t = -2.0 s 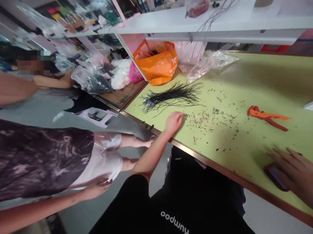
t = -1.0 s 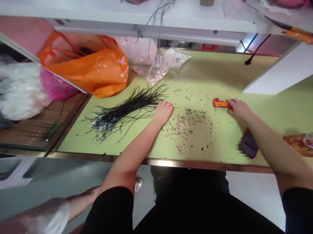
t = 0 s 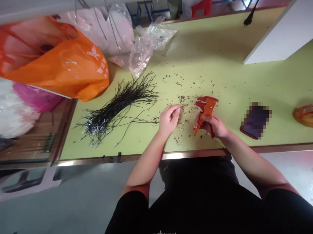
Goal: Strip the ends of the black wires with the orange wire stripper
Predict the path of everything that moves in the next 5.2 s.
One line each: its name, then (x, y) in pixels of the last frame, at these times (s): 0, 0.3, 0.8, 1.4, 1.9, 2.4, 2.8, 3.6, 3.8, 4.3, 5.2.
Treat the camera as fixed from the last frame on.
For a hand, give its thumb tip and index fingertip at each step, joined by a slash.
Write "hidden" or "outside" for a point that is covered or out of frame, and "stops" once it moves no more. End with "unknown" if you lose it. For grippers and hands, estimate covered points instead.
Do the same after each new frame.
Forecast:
orange wire stripper: (206, 111) (198, 112) (196, 112) (196, 113) (197, 113) (198, 113) (198, 113) (198, 111) (198, 111) (201, 111) (199, 112)
single black wire: (146, 122) (144, 121) (149, 117) (149, 119) (150, 119) (148, 116) (147, 116) (149, 120) (148, 119) (149, 117) (153, 119)
left hand: (179, 109)/(182, 107) (175, 109)/(178, 107) (177, 111)/(181, 110) (177, 112)/(181, 111) (174, 112)/(179, 112) (167, 117)/(178, 114) (167, 116)/(178, 113) (169, 114)/(179, 110) (166, 115)/(177, 111) (167, 110)/(175, 114) (183, 110)/(186, 111)
right hand: (202, 117)/(199, 121) (197, 114)/(193, 122) (196, 117)/(193, 125) (194, 117)/(194, 127) (204, 116)/(204, 128) unknown

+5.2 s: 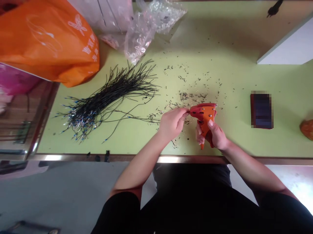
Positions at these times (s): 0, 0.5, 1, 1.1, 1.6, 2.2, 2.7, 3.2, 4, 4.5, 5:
orange wire stripper: (206, 119) (207, 118) (213, 119) (212, 120) (200, 114) (203, 117) (205, 114) (206, 115) (203, 116) stops
single black wire: (149, 121) (143, 119) (143, 117) (142, 117) (141, 119) (144, 119) (144, 122) (142, 121) (145, 121) (146, 121) (149, 121)
left hand: (186, 113)/(189, 114) (173, 111)/(180, 115) (168, 112)/(176, 117) (168, 112)/(174, 117) (168, 108)/(172, 110) (173, 109)/(176, 113) (170, 111)/(172, 116) (165, 111)/(167, 117) (169, 112)/(171, 118) (174, 113)/(176, 117) (176, 113)/(178, 116)
right hand: (209, 120)/(201, 134) (224, 120)/(199, 132) (239, 135)/(200, 131) (232, 140)/(199, 129) (197, 127)/(187, 126) (200, 131)/(194, 133) (207, 122)/(197, 130) (217, 121)/(198, 130) (219, 120)/(194, 130) (208, 123)/(194, 131) (217, 121)/(195, 133)

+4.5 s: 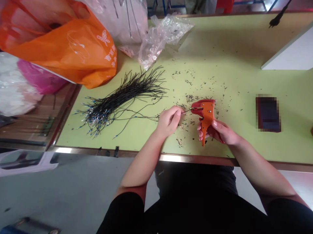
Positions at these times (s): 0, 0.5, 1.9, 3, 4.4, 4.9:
single black wire: (155, 118) (157, 118) (156, 119) (159, 121) stops
left hand: (181, 111)/(183, 116) (183, 111)/(184, 116) (183, 112)/(184, 116) (189, 114)/(187, 119) (193, 119)/(189, 127) (193, 121)/(189, 128)
right hand: (213, 121)/(200, 130) (223, 119)/(201, 132) (211, 124)/(203, 135) (215, 119)/(197, 118) (210, 116)/(197, 126) (210, 116)/(198, 128)

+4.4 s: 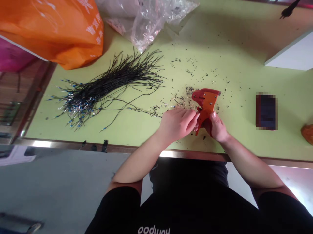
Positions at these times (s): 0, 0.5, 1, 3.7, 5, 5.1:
orange wire stripper: (206, 107) (207, 107) (212, 104) (232, 98) (216, 109) (216, 110)
single black wire: (159, 116) (159, 116) (159, 115) hidden (163, 109) (163, 110)
left hand: (196, 114)/(189, 122) (195, 116)/(190, 124) (194, 114)/(189, 121) (178, 114)/(190, 67) (194, 101)/(196, 103) (194, 102)/(195, 105)
right hand: (213, 111)/(197, 121) (214, 111)/(199, 124) (223, 107)/(204, 120) (239, 101)/(217, 106) (227, 114)/(205, 122) (225, 114)/(205, 123)

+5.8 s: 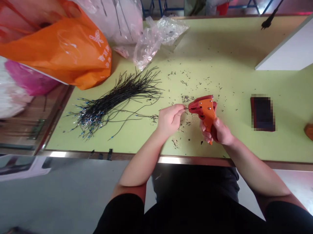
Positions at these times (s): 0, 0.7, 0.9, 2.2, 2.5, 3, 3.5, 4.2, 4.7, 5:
orange wire stripper: (206, 113) (209, 107) (207, 108) (206, 110) (207, 110) (213, 109) (204, 114) (203, 114) (204, 115) (207, 115)
single black wire: (156, 118) (157, 123) (157, 125) (159, 129) (159, 129) (153, 126) (156, 128) (157, 128) (158, 128) (156, 127)
left hand: (185, 109)/(186, 112) (186, 111)/(190, 110) (188, 113)/(192, 111) (190, 119)/(195, 119) (191, 120)/(195, 120) (177, 106)/(180, 108) (182, 110)/(184, 113) (183, 110)/(186, 113) (183, 110)/(185, 113) (174, 109)/(178, 111)
right hand: (216, 118)/(203, 131) (219, 115)/(197, 118) (219, 113)/(195, 119) (218, 113)/(193, 125) (218, 113)/(198, 126) (237, 104)/(202, 124) (228, 114)/(195, 129) (227, 116)/(193, 129) (213, 120)/(201, 133) (246, 121)/(209, 131)

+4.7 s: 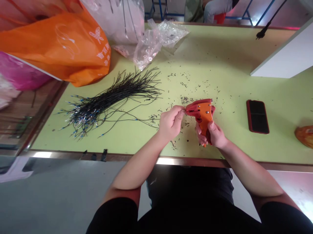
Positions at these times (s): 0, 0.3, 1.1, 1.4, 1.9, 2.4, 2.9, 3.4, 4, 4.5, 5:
single black wire: (158, 128) (156, 126) (159, 124) (159, 124) (159, 125) (161, 126) (161, 125) (156, 125) (158, 124) (158, 124) (154, 120)
left hand: (183, 110)/(185, 113) (176, 109)/(179, 111) (187, 115)/(189, 117) (187, 116)/(190, 119) (189, 118)/(190, 122) (190, 120)/(191, 124) (190, 122)/(193, 124) (182, 110)/(183, 115) stops
right hand: (212, 121)/(200, 134) (244, 122)/(209, 131) (225, 120)/(192, 124) (224, 119)/(187, 122) (216, 118)/(189, 126) (216, 117)/(194, 129) (213, 119)/(199, 133) (233, 114)/(197, 131) (229, 117)/(197, 133) (222, 119)/(197, 133) (219, 123)/(200, 134)

